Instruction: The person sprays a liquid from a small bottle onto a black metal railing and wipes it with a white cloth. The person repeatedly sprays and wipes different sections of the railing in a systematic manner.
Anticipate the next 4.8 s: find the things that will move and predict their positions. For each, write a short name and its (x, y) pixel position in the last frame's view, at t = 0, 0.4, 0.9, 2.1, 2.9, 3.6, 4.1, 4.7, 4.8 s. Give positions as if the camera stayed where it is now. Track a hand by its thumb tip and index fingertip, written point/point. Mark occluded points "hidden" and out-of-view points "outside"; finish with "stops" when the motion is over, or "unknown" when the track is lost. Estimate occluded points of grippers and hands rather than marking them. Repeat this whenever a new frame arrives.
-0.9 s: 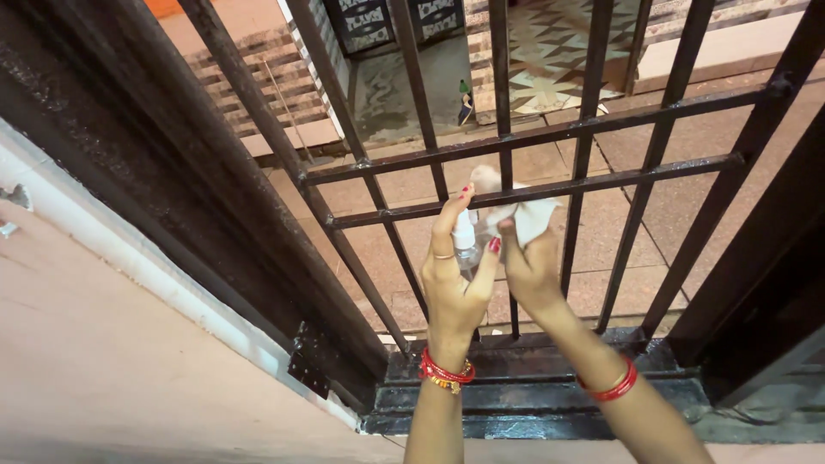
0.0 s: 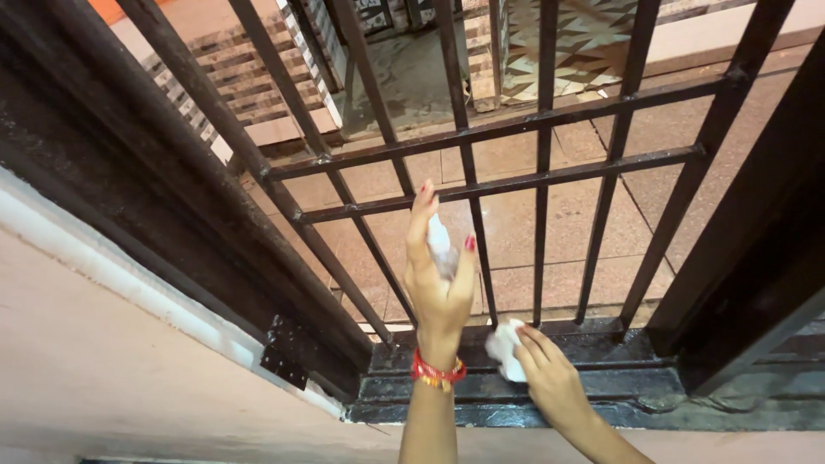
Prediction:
small clear spray bottle: (442, 250) (522, 340) (495, 332) (551, 320) (562, 343) (563, 347) (547, 345) (530, 347) (522, 347)
white cloth: (507, 348) (587, 352) (506, 221) (587, 319) (632, 291) (819, 94) (683, 314) (667, 311) (723, 259)
left hand: (467, 243)/(432, 206) (539, 333)/(516, 298) (520, 321)/(484, 285) (576, 317)/(548, 275) (591, 337)/(559, 294) (592, 348)/(567, 303) (576, 349)/(555, 303) (558, 352)/(539, 305) (552, 354)/(534, 307)
right hand: (533, 370)/(519, 348) (593, 357)/(597, 335) (516, 230)/(523, 213) (589, 328)/(603, 317) (623, 289)/(647, 295) (769, 136)/(824, 95) (661, 340)/(658, 311) (682, 311)/(675, 298) (727, 286)/(732, 267)

